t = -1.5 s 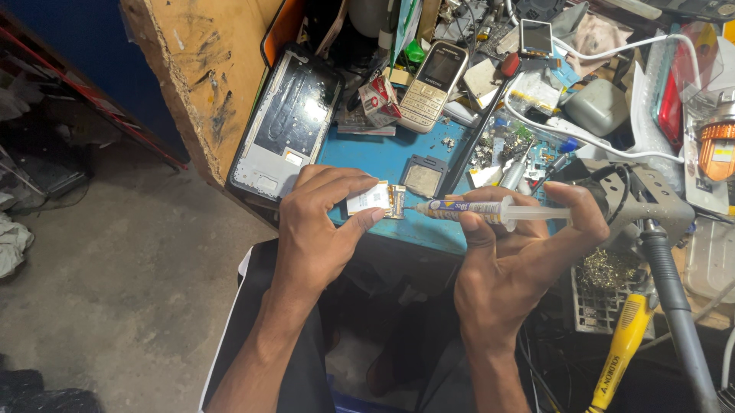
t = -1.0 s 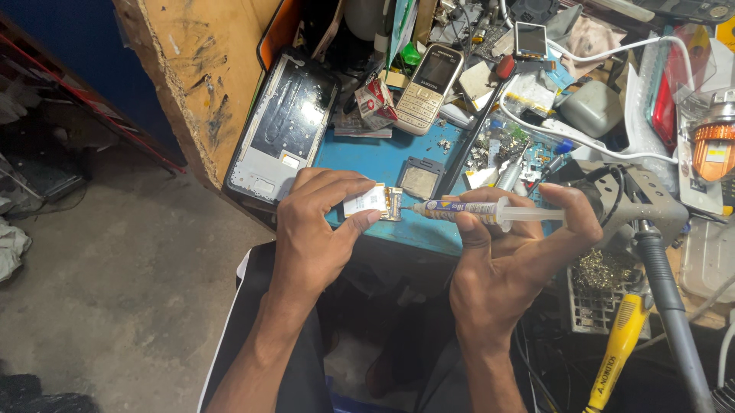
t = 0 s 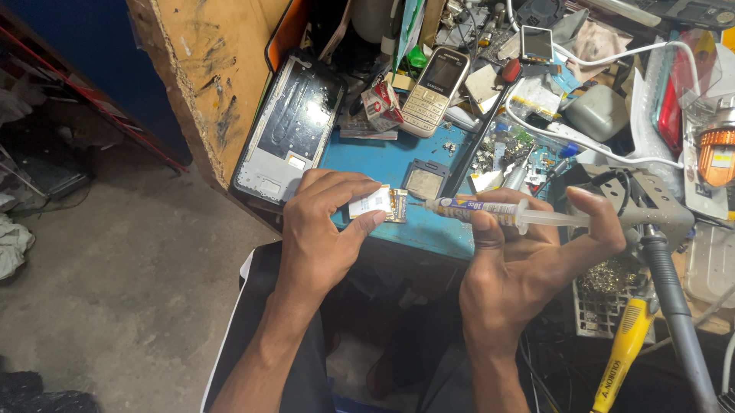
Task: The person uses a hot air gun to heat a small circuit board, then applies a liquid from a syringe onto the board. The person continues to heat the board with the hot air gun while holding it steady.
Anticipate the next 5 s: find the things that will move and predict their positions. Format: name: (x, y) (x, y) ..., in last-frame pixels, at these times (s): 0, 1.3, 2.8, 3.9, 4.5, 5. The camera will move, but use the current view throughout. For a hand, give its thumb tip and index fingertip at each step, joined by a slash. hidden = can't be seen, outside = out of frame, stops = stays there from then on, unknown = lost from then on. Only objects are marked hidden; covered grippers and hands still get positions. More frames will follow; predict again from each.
flux syringe: (505, 213) (494, 215) (492, 206) (520, 224) (506, 226) (491, 190)
left hand: (382, 215)/(376, 186) (382, 215)/(376, 186) (383, 215)/(375, 186) (386, 217)/(373, 177) (388, 212)/(370, 171) (386, 219)/(368, 165)
right hand: (468, 205)/(562, 200) (460, 208)/(550, 198) (457, 200)/(543, 191) (511, 226)/(585, 236) (490, 251)/(500, 231) (435, 260)/(447, 213)

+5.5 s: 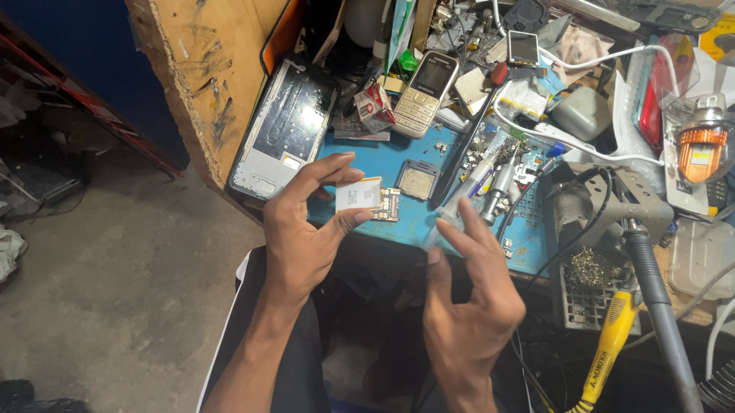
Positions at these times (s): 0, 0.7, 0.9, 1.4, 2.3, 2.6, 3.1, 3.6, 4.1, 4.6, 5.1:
small white battery with orange edges: (358, 195) (373, 199) (378, 202) (388, 206) (376, 200) (369, 197) (376, 202) (381, 208) (387, 215) (386, 211) (393, 219)
left hand: (378, 214)/(351, 155) (386, 226)/(361, 155) (387, 226)/(370, 165) (393, 233)/(381, 176) (383, 225)/(369, 173) (377, 215)/(364, 171) (384, 224)/(379, 178) (387, 230)/(381, 179) (392, 236)/(393, 187) (391, 228)/(393, 182) (400, 236)/(409, 195)
right hand: (434, 253)/(445, 221) (394, 211)/(411, 177) (402, 212)/(412, 185) (425, 219)/(439, 199) (462, 218)/(463, 205) (459, 246)/(465, 233) (425, 246)/(430, 221) (412, 209)/(412, 191) (424, 213)/(413, 200) (415, 215)/(417, 203) (416, 217)/(413, 207)

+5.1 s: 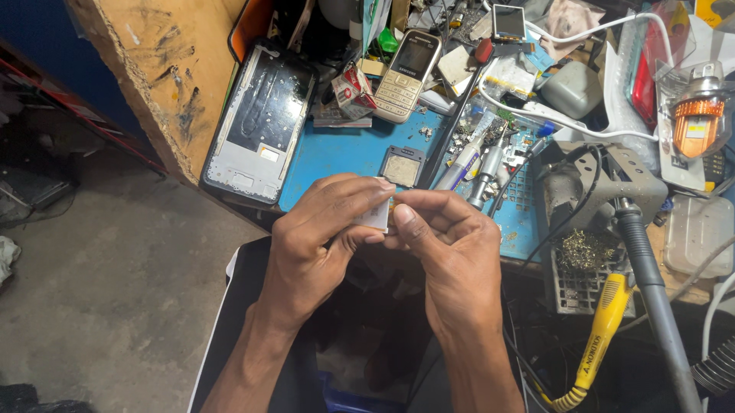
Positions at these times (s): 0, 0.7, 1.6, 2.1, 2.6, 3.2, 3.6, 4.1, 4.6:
small white battery with orange edges: (374, 213) (352, 195) (358, 186) (366, 189) (358, 185) (357, 183) (356, 192) stops
grey soldering iron: (651, 283) (651, 283) (651, 283) (651, 283) (651, 283) (651, 283) (659, 284) (668, 295) (676, 331)
left hand: (383, 232)/(388, 188) (366, 210)/(360, 176) (363, 209)/(369, 191) (370, 209)/(373, 188) (372, 208)/(377, 184) (372, 204)/(374, 184) (374, 207)/(369, 179) (376, 209)/(365, 174) (379, 211)/(362, 170)
right hand: (399, 211)/(396, 200) (433, 203)/(430, 193) (424, 216)/(422, 203) (424, 220)/(423, 207) (430, 215)/(423, 206) (513, 308)/(519, 278) (596, 347)/(648, 305) (656, 296)/(687, 262) (664, 352)/(692, 311)

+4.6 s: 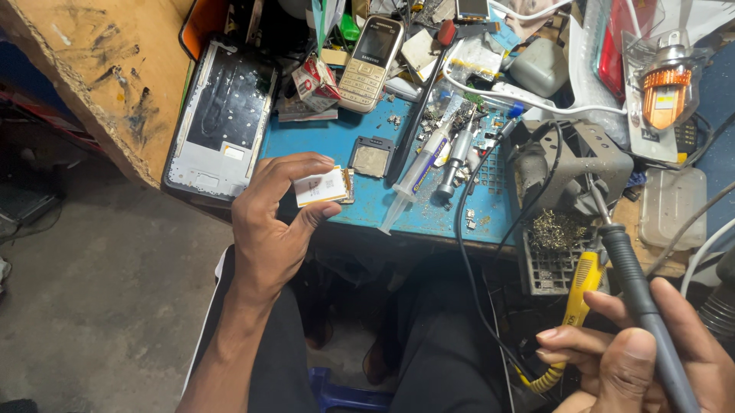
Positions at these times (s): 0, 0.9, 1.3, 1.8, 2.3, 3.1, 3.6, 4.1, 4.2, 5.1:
small white battery with orange edges: (320, 187) (321, 186) (324, 186) (323, 186) (322, 186) (321, 188) (318, 187) (341, 194) (345, 194) (327, 194)
grey soldering iron: (645, 312) (647, 312) (597, 304) (476, 317) (468, 335) (502, 294) (459, 180) (440, 187) (448, 192) (459, 193)
left hand: (346, 206)/(329, 165) (346, 206)/(330, 165) (348, 204)/(328, 162) (347, 204)/(329, 164) (348, 204)/(329, 164) (346, 204)/(325, 161) (346, 206)/(313, 149) (357, 226)/(319, 144) (357, 225)/(320, 143) (343, 218)/(316, 170)
right hand: (640, 334)/(672, 290) (627, 343)/(663, 301) (586, 320)/(611, 266) (485, 344)/(491, 313) (472, 353)/(476, 328) (491, 291)/(500, 273) (387, 138)/(398, 103) (373, 189)/(405, 135) (378, 190)/(413, 137) (410, 181)/(427, 147)

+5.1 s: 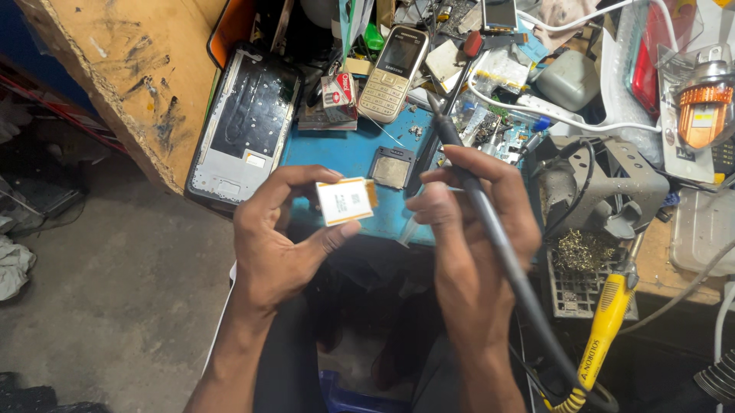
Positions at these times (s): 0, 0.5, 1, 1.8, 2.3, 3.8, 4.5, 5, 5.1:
grey soldering iron: (482, 206) (499, 246) (500, 258) (501, 258) (490, 267) (481, 272) stops
left hand: (360, 225)/(336, 177) (362, 216)/(345, 161) (366, 215)/(344, 161) (366, 216)/(348, 161) stops
right hand: (430, 190)/(448, 157) (465, 226)/(470, 195) (450, 232)/(460, 209) (453, 233)/(463, 217) (430, 234)/(435, 219) (414, 230)/(419, 217) stops

